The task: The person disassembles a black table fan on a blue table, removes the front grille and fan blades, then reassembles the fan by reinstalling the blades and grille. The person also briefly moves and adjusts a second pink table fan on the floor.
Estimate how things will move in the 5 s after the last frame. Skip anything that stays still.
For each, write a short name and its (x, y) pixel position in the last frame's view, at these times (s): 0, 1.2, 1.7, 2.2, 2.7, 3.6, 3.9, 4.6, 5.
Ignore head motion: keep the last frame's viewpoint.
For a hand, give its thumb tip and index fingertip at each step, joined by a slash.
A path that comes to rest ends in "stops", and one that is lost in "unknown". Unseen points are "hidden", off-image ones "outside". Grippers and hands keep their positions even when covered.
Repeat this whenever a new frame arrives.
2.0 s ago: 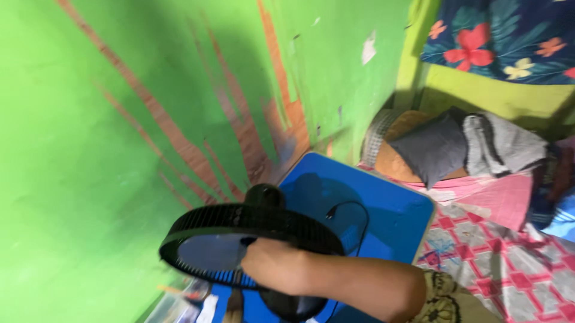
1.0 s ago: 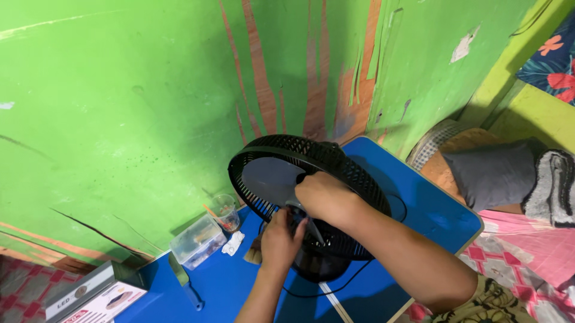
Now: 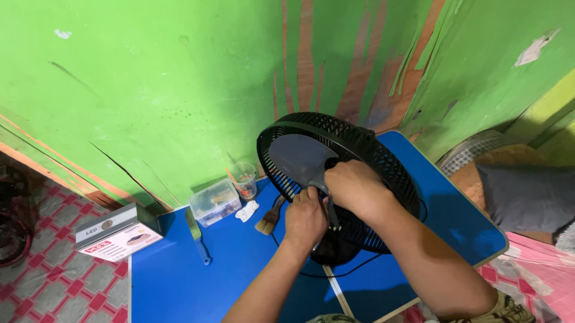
gray three-blade fan propeller: (316, 178) (322, 183) (333, 179) (362, 174) (370, 168) (367, 168) (375, 167) (386, 164) (395, 161)
small black blade cap nut: (316, 192) (322, 196) (332, 194) (355, 192) (359, 186) (365, 186) (368, 182) (379, 181) (385, 180)
left hand: (328, 201)/(314, 197) (331, 203)/(316, 197) (344, 198)/(328, 200) (365, 193)/(351, 198) (369, 185)/(356, 192) (375, 193)/(357, 196) (376, 186)/(366, 198) (390, 184)/(377, 196) (393, 186)/(376, 189)
right hand: (339, 191)/(342, 188) (340, 194)/(347, 187) (360, 190)/(360, 185) (389, 184)/(389, 181) (397, 178)/(398, 174) (398, 175)/(399, 175) (407, 174)/(405, 173) (419, 171)/(419, 170) (427, 169)/(426, 168)

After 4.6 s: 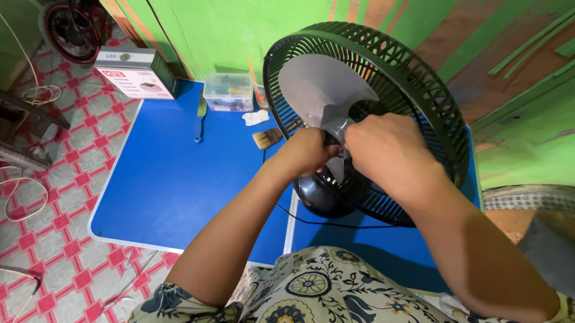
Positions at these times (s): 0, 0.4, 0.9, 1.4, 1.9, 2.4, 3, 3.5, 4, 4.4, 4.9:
small black blade cap nut: (330, 140) (338, 143) (333, 151) (329, 145) (334, 148) (326, 141) (327, 138) (333, 144) (331, 144) (336, 145) (340, 144)
left hand: (340, 150)/(323, 155) (345, 154)/(329, 149) (333, 157)/(326, 150) (337, 150)/(328, 162) (340, 159)/(324, 150) (333, 142)/(328, 152) (335, 145)/(327, 153) (340, 155)/(326, 141) (327, 140)/(329, 153) (342, 157)/(327, 143) (339, 159)/(335, 141)

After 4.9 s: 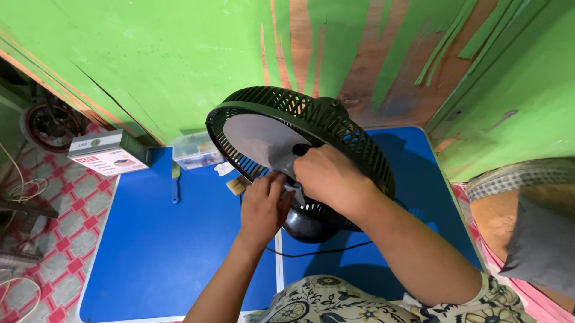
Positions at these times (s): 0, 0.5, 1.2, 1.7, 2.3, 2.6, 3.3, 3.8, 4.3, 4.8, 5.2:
black table fan: (307, 160) (307, 160) (307, 160) (307, 160) (307, 160) (307, 160) (307, 160) (307, 160) (300, 170) (306, 166) (306, 168)
gray three-blade fan propeller: (282, 163) (284, 163) (285, 161) (287, 162) (289, 164) (291, 163) (296, 168) (300, 165) (281, 168) (269, 184) (247, 206)
small black blade cap nut: (287, 181) (287, 182) (288, 180) (287, 181) (275, 236) stops
left hand: (291, 194)/(282, 180) (296, 198)/(291, 195) (289, 189)/(290, 180) (275, 187)/(278, 178) (272, 195)/(269, 183) (262, 251)/(249, 245) (302, 200)/(267, 168) (306, 190)/(282, 154) (297, 190)/(276, 154) (291, 199)/(261, 170) (263, 214)/(231, 194)
right hand: (310, 180)/(311, 178) (311, 181)/(311, 178) (312, 180)/(313, 177) (315, 180)/(314, 178) (318, 181)/(318, 179) (314, 181)/(316, 180) (297, 188)/(310, 183) (249, 120)/(240, 89) (247, 127)/(231, 110) (258, 123)/(239, 106) (262, 135)/(241, 117)

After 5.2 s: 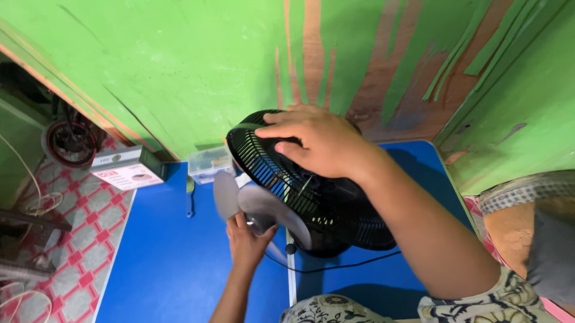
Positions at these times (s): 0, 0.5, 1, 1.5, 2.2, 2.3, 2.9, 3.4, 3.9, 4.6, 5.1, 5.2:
black table fan: (319, 182) (316, 182) (300, 184) (292, 187) (314, 181) (316, 181) (319, 176) stops
gray three-blade fan propeller: (258, 220) (248, 237) stops
left hand: (275, 228)/(243, 208) (252, 248)/(239, 221) (243, 254)/(235, 223) (250, 222)/(249, 209) (307, 191)/(291, 166) (311, 189)/(294, 165) (323, 179)/(307, 156) (322, 179)/(307, 166) (323, 179)/(305, 166) (326, 177)/(304, 163) (326, 173)/(303, 168) (326, 172)/(303, 168)
right hand: (277, 150)/(258, 133) (273, 150)/(257, 127) (243, 148)/(236, 124) (236, 156)/(233, 125) (311, 106)/(297, 104) (317, 110)/(309, 112) (344, 156)/(329, 122) (302, 146)/(273, 131) (299, 148)/(269, 135) (299, 150)/(272, 135) stops

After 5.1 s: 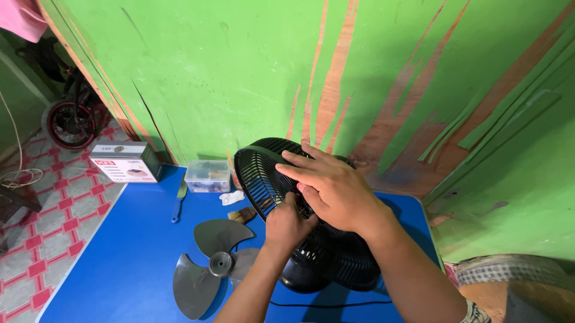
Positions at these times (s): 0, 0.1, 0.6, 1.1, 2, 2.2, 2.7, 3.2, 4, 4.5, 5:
left hand: (317, 213)/(296, 203) (317, 212)/(296, 203) (316, 211)/(295, 202) (318, 212)/(297, 204) (315, 210)/(297, 206) (317, 209)/(297, 203) (316, 219)/(302, 200) (320, 213)/(303, 189) (318, 212)/(297, 193) (311, 218)/(302, 194) (315, 205)/(305, 189)

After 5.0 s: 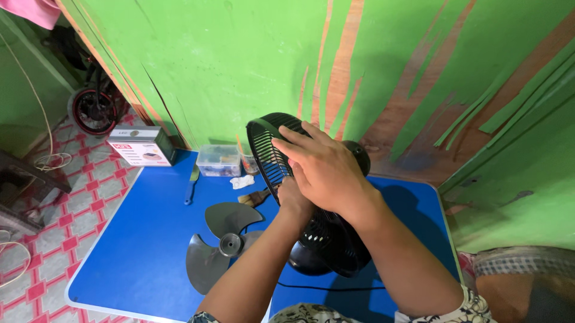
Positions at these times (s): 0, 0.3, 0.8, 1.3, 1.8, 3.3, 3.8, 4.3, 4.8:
black table fan: (313, 199) (309, 198) (301, 201) (301, 203) (302, 200) (274, 177) (238, 177) (272, 203) (276, 204)
left hand: (319, 187)/(310, 171) (315, 175)/(313, 152) (309, 174)/(306, 150) (311, 169)/(309, 144) (309, 179)/(317, 169) (261, 198)/(264, 188) (217, 145)/(233, 104) (246, 166)/(256, 131) (242, 176)/(249, 135)
right hand: (295, 162)/(276, 139) (286, 159)/(271, 135) (270, 170)/(255, 140) (271, 167)/(256, 140) (272, 169)/(258, 146) (246, 168)/(233, 142) (250, 197)/(248, 176) (270, 219)/(279, 232) (286, 198)/(286, 231)

